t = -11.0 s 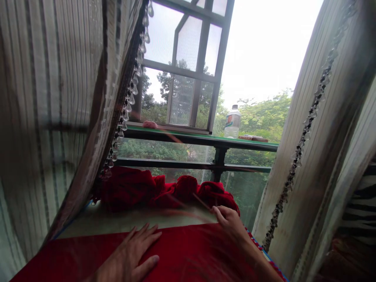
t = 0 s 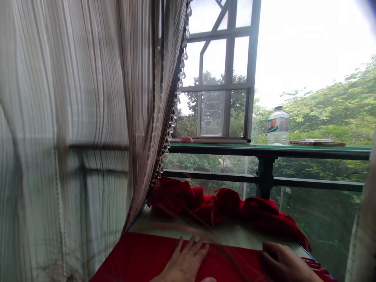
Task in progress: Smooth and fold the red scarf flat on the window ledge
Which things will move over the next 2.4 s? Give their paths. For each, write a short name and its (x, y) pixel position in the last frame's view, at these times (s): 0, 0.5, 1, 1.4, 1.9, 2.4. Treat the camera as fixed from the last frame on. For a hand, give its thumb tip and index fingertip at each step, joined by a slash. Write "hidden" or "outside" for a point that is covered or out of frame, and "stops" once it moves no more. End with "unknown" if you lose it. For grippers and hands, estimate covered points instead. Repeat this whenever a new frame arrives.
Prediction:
left hand: (214, 278)/(210, 247) (161, 228)/(158, 217) unknown
right hand: (257, 252)/(270, 264) (258, 255)/(270, 265) (257, 251)/(270, 262) (226, 269)/(218, 241) (224, 273)/(221, 245) (226, 279)/(219, 245)

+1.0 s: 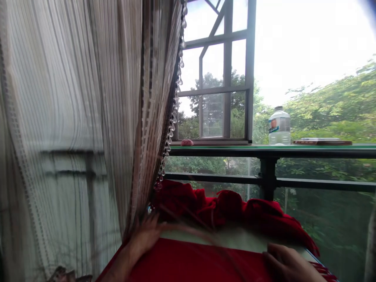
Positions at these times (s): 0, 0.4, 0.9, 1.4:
right hand: (259, 253)/(273, 266) (227, 271)/(219, 243) (225, 274)/(222, 247) (227, 281)/(220, 246)

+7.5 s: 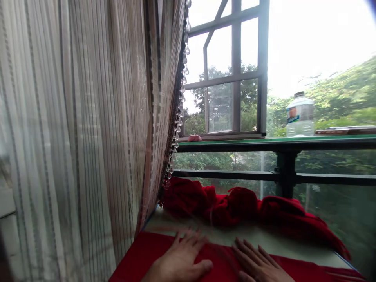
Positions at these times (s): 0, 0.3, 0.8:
left hand: (212, 265)/(208, 235) (219, 267)/(215, 236) outside/(223, 247)

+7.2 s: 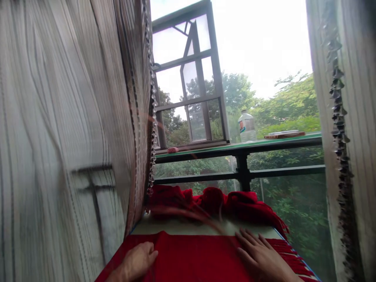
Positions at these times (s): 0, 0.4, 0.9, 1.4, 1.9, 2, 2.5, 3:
red fringed scarf: (194, 259) (199, 254) (207, 260) (193, 259) (193, 263) (195, 264) (209, 271) (221, 273)
left hand: (154, 250)/(152, 258) (165, 221)/(159, 225) (219, 225)/(211, 228) (242, 247)/(240, 259) (248, 280)/(251, 253) outside/(252, 251) (226, 235)/(240, 240) (236, 231)/(244, 236)
right hand: (238, 250)/(233, 235) (238, 248)/(233, 232) (236, 246)/(233, 232) (241, 245)/(235, 231) (243, 245)/(237, 231) (244, 245)/(236, 231) (251, 235)/(241, 230) (253, 238)/(247, 237)

